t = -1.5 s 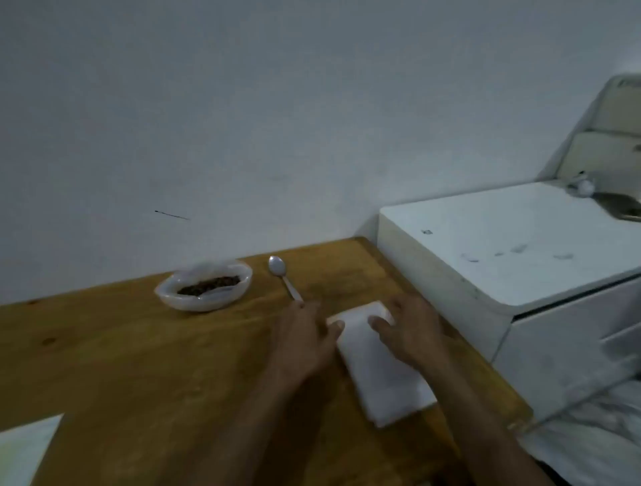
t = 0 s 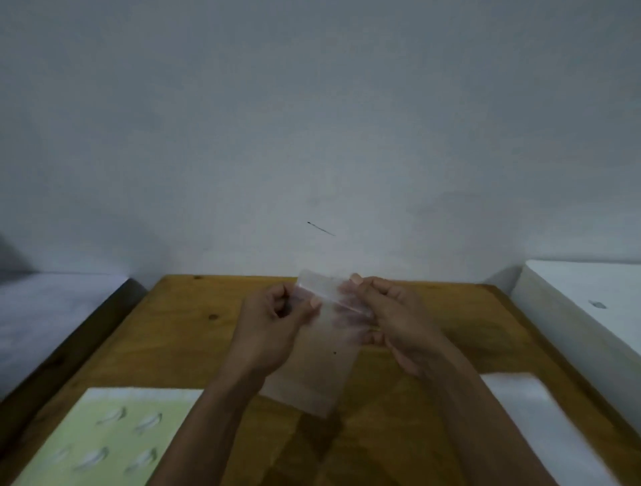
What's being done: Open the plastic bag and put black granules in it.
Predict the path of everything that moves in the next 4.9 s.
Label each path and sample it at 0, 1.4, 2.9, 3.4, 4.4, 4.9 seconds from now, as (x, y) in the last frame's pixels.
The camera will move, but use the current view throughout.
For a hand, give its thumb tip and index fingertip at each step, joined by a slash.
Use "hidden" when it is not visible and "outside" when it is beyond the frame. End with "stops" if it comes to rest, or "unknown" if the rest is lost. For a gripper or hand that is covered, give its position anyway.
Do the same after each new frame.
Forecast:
translucent zip plastic bag: (316, 349) (302, 354) (310, 352) (293, 340) (298, 332) (299, 327)
metal spoon: (417, 317) (417, 317) (417, 317) (417, 317) (418, 292) (386, 281)
left hand: (317, 298)/(314, 307) (299, 307)/(305, 321) (322, 320)/(298, 331) (326, 376)/(311, 300) (330, 339)/(302, 296) (329, 336)/(301, 295)
right hand: (349, 278)/(338, 295) (315, 314)/(302, 316) (330, 318)/(334, 307) (316, 338)/(313, 306) (427, 296)/(427, 304) (405, 262)/(397, 270)

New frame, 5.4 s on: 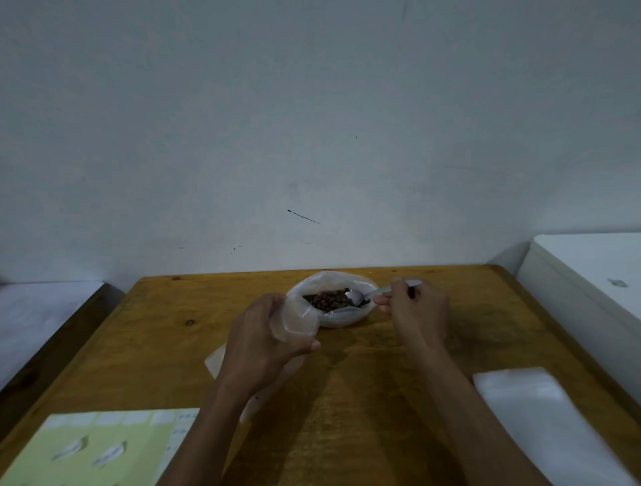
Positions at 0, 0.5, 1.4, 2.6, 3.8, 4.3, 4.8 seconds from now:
translucent zip plastic bag: (287, 331) (291, 331) (302, 341) (302, 346) (292, 348) (295, 346) (299, 344)
metal spoon: (381, 292) (374, 300) (367, 281) (382, 292) (367, 307) (369, 302) (376, 290)
left hand: (320, 344)/(285, 292) (323, 342)/(288, 291) (333, 338)/(298, 297) (336, 349)/(297, 298) (324, 357)/(288, 307) (327, 357)/(292, 307) (331, 352)/(294, 304)
right hand: (398, 280)/(386, 290) (391, 291)/(383, 296) (391, 268)/(380, 273) (404, 277)/(392, 286) (386, 296)/(375, 307) (384, 293)/(373, 306) (401, 282)/(392, 291)

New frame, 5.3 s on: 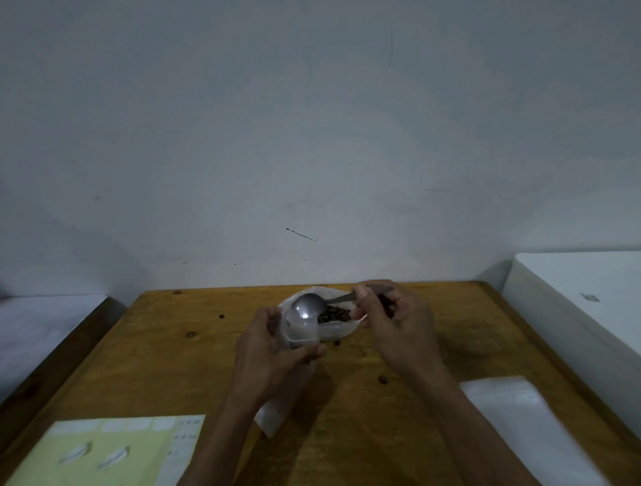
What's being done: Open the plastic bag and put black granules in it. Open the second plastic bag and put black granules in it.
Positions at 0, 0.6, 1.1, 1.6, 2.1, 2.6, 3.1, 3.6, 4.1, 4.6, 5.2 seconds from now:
translucent zip plastic bag: (293, 366) (283, 363) (288, 362) (279, 345) (260, 356) (241, 410) (212, 463) outside outside outside outside
translucent zip plastic bag: (531, 435) (531, 435) (531, 435) (531, 435) (531, 435) (531, 435) (531, 435) (531, 435) (531, 435) (531, 435) (505, 454)
metal spoon: (343, 299) (361, 315) (374, 317) stops
left hand: (326, 350)/(287, 312) (313, 344)/(271, 307) (314, 335)/(269, 301) (242, 302)/(253, 299) (226, 310)/(244, 307) (227, 343)/(239, 335) (211, 374)/(224, 370) (191, 391)/(200, 400) (204, 427)/(189, 447) (253, 398)/(238, 386) (488, 398)/(470, 409)
right hand: (362, 287)/(353, 292) (378, 305)/(381, 317) (301, 312)/(298, 313) (320, 294)/(319, 298) (307, 299)/(304, 302) (264, 344)/(267, 335) (246, 364)/(261, 369) (266, 381)/(259, 401) (261, 434)/(272, 451) (281, 408)/(297, 420) (512, 400)/(533, 379)

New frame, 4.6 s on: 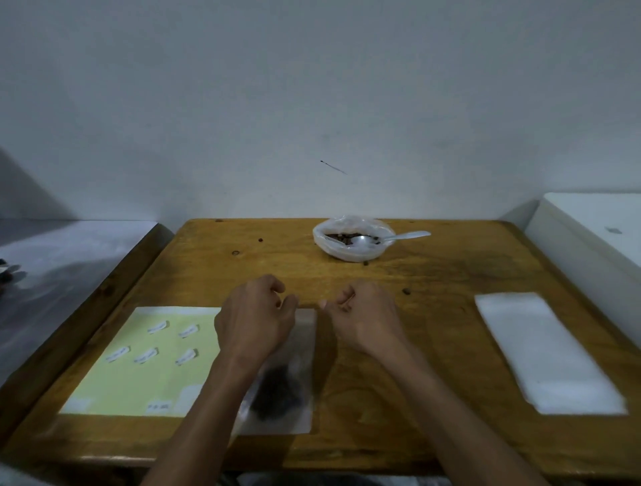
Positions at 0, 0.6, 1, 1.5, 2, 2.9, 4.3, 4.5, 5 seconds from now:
translucent zip plastic bag: (546, 352) (507, 359) (517, 359) (415, 306) (355, 277) (360, 268) (337, 264) (346, 254) (357, 243)
left hand: (299, 289)/(285, 282) (500, 304)/(484, 312) (504, 295)/(503, 289) (439, 240)/(432, 252) (375, 218)/(348, 223) (360, 221)/(359, 244) (377, 293)/(351, 208) (388, 278)/(365, 204) (402, 254)/(373, 190)
right hand: (323, 297)/(337, 306) (523, 306)/(544, 293) (535, 300)/(559, 284) (478, 245)/(471, 249) (384, 232)/(372, 244) (377, 230)/(369, 243) (356, 242)/(347, 229) (360, 244)/(360, 225) (373, 221)/(375, 206)

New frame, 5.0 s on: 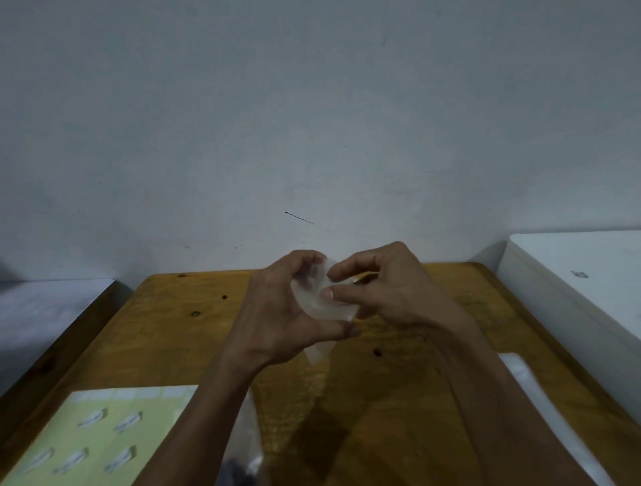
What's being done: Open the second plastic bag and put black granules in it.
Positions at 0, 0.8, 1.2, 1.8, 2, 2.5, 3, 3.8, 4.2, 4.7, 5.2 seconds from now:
translucent zip plastic bag: (320, 306) (318, 311) (313, 309) (274, 303) (279, 311) (282, 310) (280, 310) (287, 310) stops
metal spoon: hidden hidden hidden (361, 289) (354, 278) (357, 298) (361, 277) (356, 277) (345, 288) (344, 291) (344, 293)
left hand: (358, 332)/(327, 257) (354, 348)/(324, 262) (341, 339)/(321, 270) (307, 314)/(281, 260) (310, 320)/(289, 271) (314, 322)/(292, 273) (314, 315)/(285, 265) (322, 312)/(288, 265) (325, 315)/(293, 267) stops
right hand: (327, 293)/(331, 274) (336, 316)/(331, 278) (335, 303)/(313, 285) (366, 284)/(369, 286) (364, 266)/(358, 276) (369, 291)/(361, 293) (380, 269)/(372, 273) (357, 272)/(351, 268) (339, 314)/(336, 295) (336, 331)/(331, 310) (335, 338)/(329, 314)

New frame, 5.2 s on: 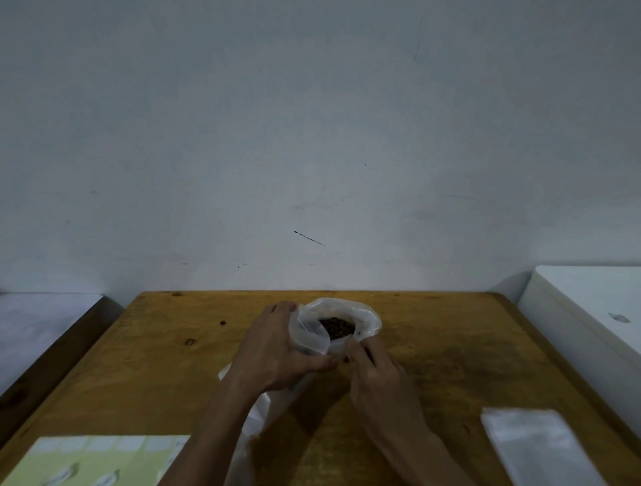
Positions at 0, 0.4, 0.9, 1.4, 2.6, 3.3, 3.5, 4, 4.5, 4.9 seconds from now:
translucent zip plastic bag: (297, 353) (297, 353) (299, 353) (297, 354) (294, 362) (296, 362) (296, 365) (290, 360) (296, 346) (305, 370)
metal spoon: (359, 330) (358, 332) (379, 335) (383, 318) (371, 338) (370, 312) (355, 315) (374, 329) (400, 341) hidden
left hand: (337, 358)/(302, 301) (337, 359)/(301, 298) (338, 360)/(301, 297) (338, 359)/(298, 297) (339, 355)/(291, 294) (339, 352)/(294, 293) (341, 352)/(290, 291) (329, 346)/(275, 281) (319, 319)/(274, 270) (273, 299)/(278, 304)
right hand: (347, 381)/(341, 353) (359, 354)/(352, 336) (397, 334)/(385, 335) (405, 317)/(394, 317) (386, 332)/(372, 340) (394, 302)/(378, 311) (372, 312)/(357, 306) (385, 318)/(396, 318) (306, 327)/(301, 309) (331, 308)/(320, 313)

